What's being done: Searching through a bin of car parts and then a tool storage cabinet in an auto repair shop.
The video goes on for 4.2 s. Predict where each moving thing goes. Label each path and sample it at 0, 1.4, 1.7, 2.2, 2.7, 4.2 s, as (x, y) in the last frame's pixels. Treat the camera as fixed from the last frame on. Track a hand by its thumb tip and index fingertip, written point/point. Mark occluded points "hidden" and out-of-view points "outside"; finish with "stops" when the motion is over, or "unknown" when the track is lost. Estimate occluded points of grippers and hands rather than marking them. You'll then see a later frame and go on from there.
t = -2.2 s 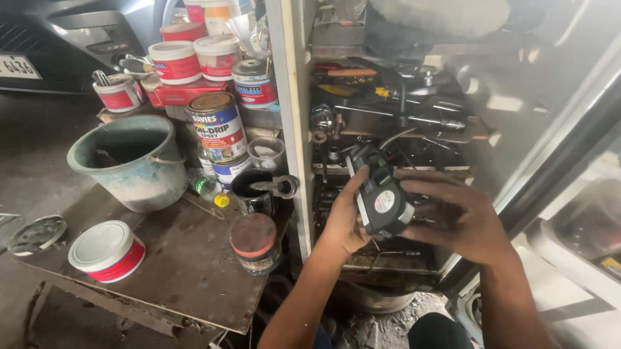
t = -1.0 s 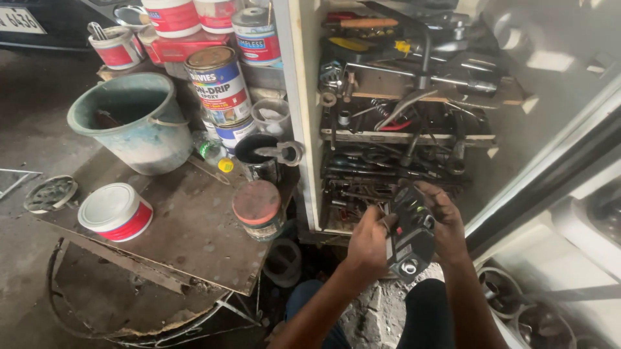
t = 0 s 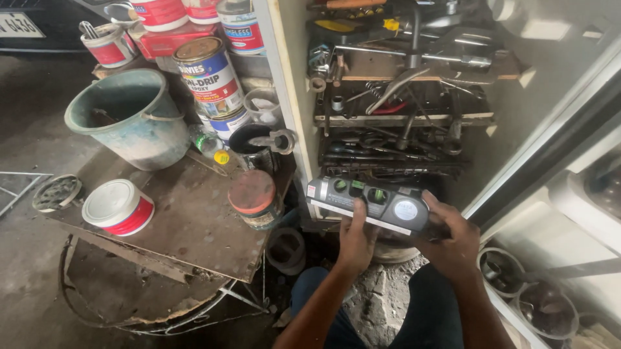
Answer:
black laser level with green vials: (369, 204) (374, 216) (375, 216) (372, 217) (369, 223) (394, 235)
left hand: (356, 202)/(373, 209) (355, 204)/(390, 209) (355, 203)/(390, 208) (344, 205)/(381, 211) (351, 214)/(371, 212) (406, 243)/(410, 235)
right hand: (402, 231)/(425, 194) (388, 258)/(396, 206) (391, 253)/(398, 210) (420, 244)/(392, 234) (421, 246)/(390, 248) (420, 253)/(415, 236)

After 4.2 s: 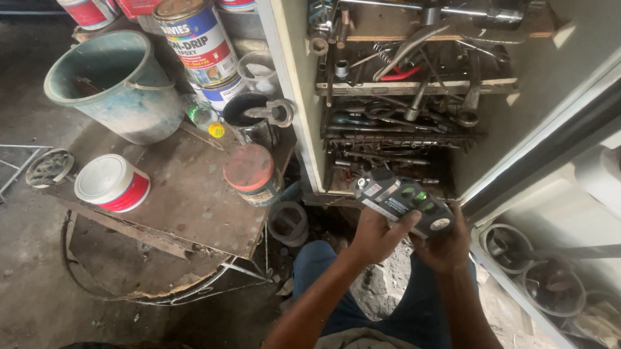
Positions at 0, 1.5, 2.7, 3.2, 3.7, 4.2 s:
black laser level with green vials: (403, 203) (410, 225) (417, 250) (423, 255) (403, 248) (409, 239)
left hand: (416, 213)/(421, 204) (380, 226)/(368, 194) (426, 259)/(422, 231) (433, 264)/(431, 234) (406, 214)/(408, 207) (384, 197)/(399, 205)
right hand: (429, 221)/(426, 203) (460, 263)/(465, 215) (410, 248)/(412, 225) (411, 247)/(409, 226) (414, 247)/(406, 232) (421, 227)/(415, 218)

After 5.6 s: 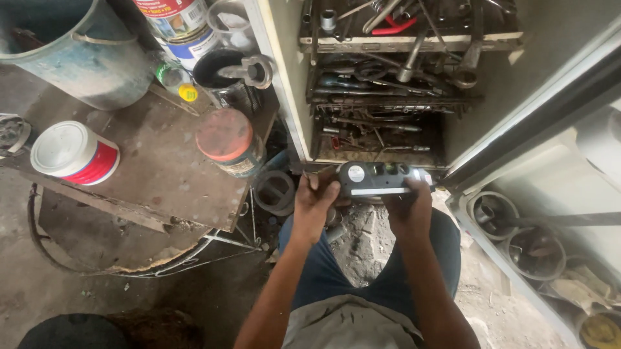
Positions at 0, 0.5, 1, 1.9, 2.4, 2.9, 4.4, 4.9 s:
black laser level with green vials: (384, 179) (382, 181) (386, 179) (381, 180) (363, 200) (430, 108) outside outside
left hand: (334, 185)/(317, 186) (337, 182)/(321, 182) (339, 191)/(321, 182) (329, 199)/(301, 188) (301, 218)/(267, 209) (183, 196)/(171, 206) unknown
right hand: (405, 186)/(405, 180) (404, 190)/(405, 180) (407, 189)/(404, 184) (412, 192)/(420, 176) (425, 208)/(422, 184) (491, 154)/(503, 116) unknown

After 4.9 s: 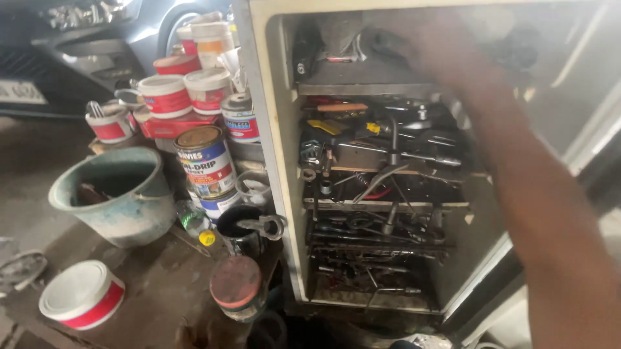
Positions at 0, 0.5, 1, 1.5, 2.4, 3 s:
dark work glove: (390, 45) (367, 73) (390, 79) (390, 79) (390, 79) hidden
right hand: (386, 44)/(376, 24) (378, 97)/(355, 73) (406, 69)/(397, 54) (325, 263)/(319, 256) (353, 274)/(348, 268) (425, 207)/(424, 204)

